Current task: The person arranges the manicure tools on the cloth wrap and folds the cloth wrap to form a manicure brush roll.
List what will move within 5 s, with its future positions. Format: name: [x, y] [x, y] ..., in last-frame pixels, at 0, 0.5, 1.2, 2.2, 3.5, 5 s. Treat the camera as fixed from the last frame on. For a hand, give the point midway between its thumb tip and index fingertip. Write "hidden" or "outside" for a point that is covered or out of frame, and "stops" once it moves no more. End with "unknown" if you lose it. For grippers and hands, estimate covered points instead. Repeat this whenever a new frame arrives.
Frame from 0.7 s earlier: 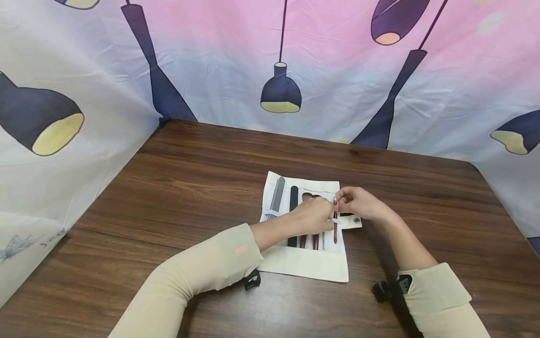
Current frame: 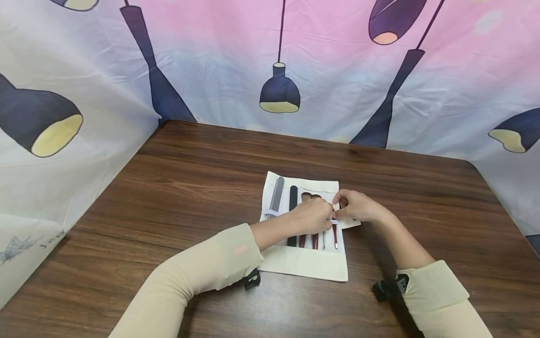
cream cloth roll-up wrap: [302, 234] [302, 234] [300, 229] [314, 221] [315, 226] [317, 212]
thin red manicure tool: [335, 229] [334, 227] [334, 227] [326, 192] [318, 194] [318, 194]
left hand: [318, 222] [269, 168] [261, 175] [248, 229] [262, 259] [265, 212]
right hand: [330, 209] [351, 233] [338, 273] [358, 206] [357, 266] [353, 216]

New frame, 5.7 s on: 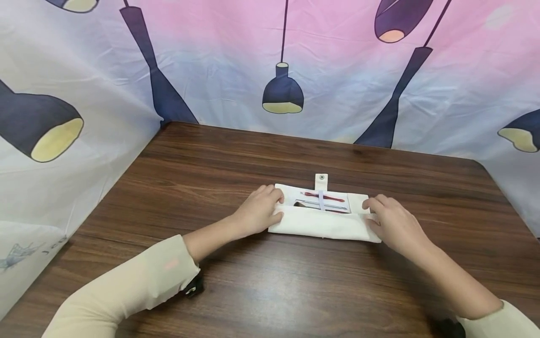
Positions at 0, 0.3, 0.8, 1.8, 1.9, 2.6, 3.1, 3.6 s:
cream cloth roll-up wrap: [323, 215] [323, 216] [322, 216] [326, 232] [327, 233] [324, 229] [324, 229] hidden
thin red manicure tool: [323, 196] [323, 196] [323, 196] [324, 217] [323, 221] hidden hidden hidden
left hand: [275, 210] [280, 216] [280, 226] [280, 234] [280, 232] [281, 211] [284, 210] unknown
right hand: [359, 218] [352, 231] [353, 234] [358, 243] [359, 242] [355, 222] [353, 223] unknown

